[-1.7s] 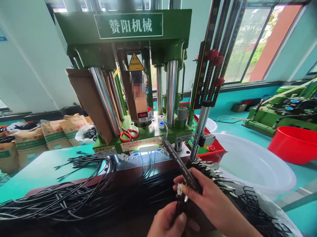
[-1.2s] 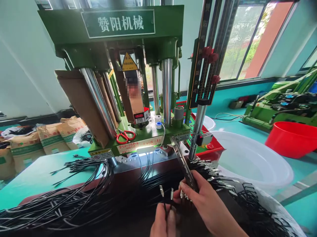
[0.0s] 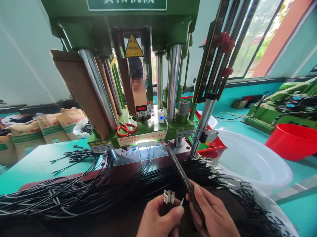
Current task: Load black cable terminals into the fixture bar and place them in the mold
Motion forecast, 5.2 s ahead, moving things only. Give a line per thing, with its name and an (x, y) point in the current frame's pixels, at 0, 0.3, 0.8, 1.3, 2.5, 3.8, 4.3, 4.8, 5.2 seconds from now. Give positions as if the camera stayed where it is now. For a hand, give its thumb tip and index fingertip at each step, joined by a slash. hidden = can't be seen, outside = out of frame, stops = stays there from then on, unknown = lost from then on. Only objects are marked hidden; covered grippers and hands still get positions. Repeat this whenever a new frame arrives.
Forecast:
dark metal fixture bar: (187, 184) (181, 182) (178, 183) hidden (180, 186) (183, 189) (180, 192) (178, 193) (183, 190)
bunch of black cables with bare metal terminals: (170, 205) (173, 206) (172, 205) (169, 204) (164, 202) (159, 200) (165, 199) (163, 199) (161, 197)
left hand: (185, 204)/(180, 206) (188, 203)/(184, 216) (188, 201)/(181, 215) (181, 201)/(179, 209) (177, 201)/(175, 203) (170, 194)/(167, 190) (172, 193)/(169, 198) (173, 192)/(168, 197) (152, 175)/(153, 179)
right hand: (193, 187)/(182, 182) (188, 185)/(177, 179) (186, 187)/(174, 181) unknown

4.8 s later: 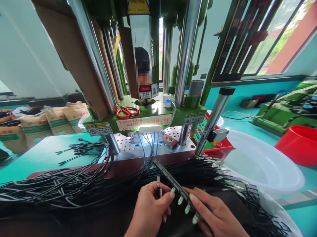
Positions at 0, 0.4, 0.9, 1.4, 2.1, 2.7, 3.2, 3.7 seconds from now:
dark metal fixture bar: (181, 192) (187, 188) (186, 191) (185, 191) (187, 190) (186, 191) (184, 191) (183, 161)
bunch of black cables with bare metal terminals: (166, 196) (164, 194) (170, 197) (170, 197) (171, 196) (171, 197) (170, 197) (175, 172)
left hand: (176, 190)/(171, 195) (155, 172)/(156, 175) (173, 188)/(169, 192) (172, 188)/(168, 191) (163, 177)/(164, 186) (167, 177)/(169, 188) (168, 177)/(168, 189) (152, 143)/(150, 147)
right hand: (189, 194)/(178, 191) (196, 193)/(186, 191) (197, 193)/(186, 192) (194, 195)/(181, 192) (197, 192)/(187, 191) (195, 194)/(184, 194) (194, 197)/(183, 198) (187, 165)/(193, 175)

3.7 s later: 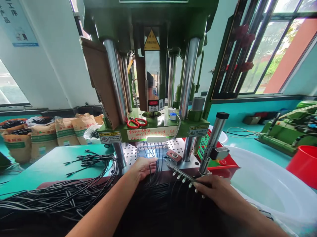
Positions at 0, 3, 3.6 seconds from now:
bunch of black cables with molded ends: (155, 165) (106, 162) (98, 157)
dark metal fixture bar: hidden (147, 166) (154, 163)
left hand: (159, 158)/(156, 161) (107, 155)/(97, 161) (150, 172)/(153, 173)
right hand: (193, 182)/(200, 192) (183, 172)/(181, 171) (214, 200)/(206, 185)

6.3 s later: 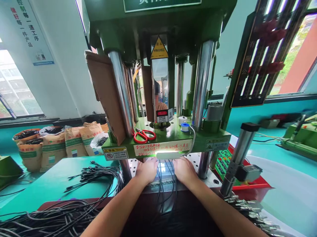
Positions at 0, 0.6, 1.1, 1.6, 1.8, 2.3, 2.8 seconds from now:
left hand: (157, 163)/(158, 163) (167, 163)/(166, 162) (162, 163)/(163, 163) (157, 167)/(160, 163) (158, 167)/(160, 161) (156, 168)/(160, 161) (158, 166)/(161, 161)
right hand: (173, 160)/(173, 162) (174, 163)/(171, 163) (169, 162)/(168, 164) (162, 160)/(164, 159) (167, 161)/(166, 162) (164, 166)/(164, 161) (164, 164)/(163, 160)

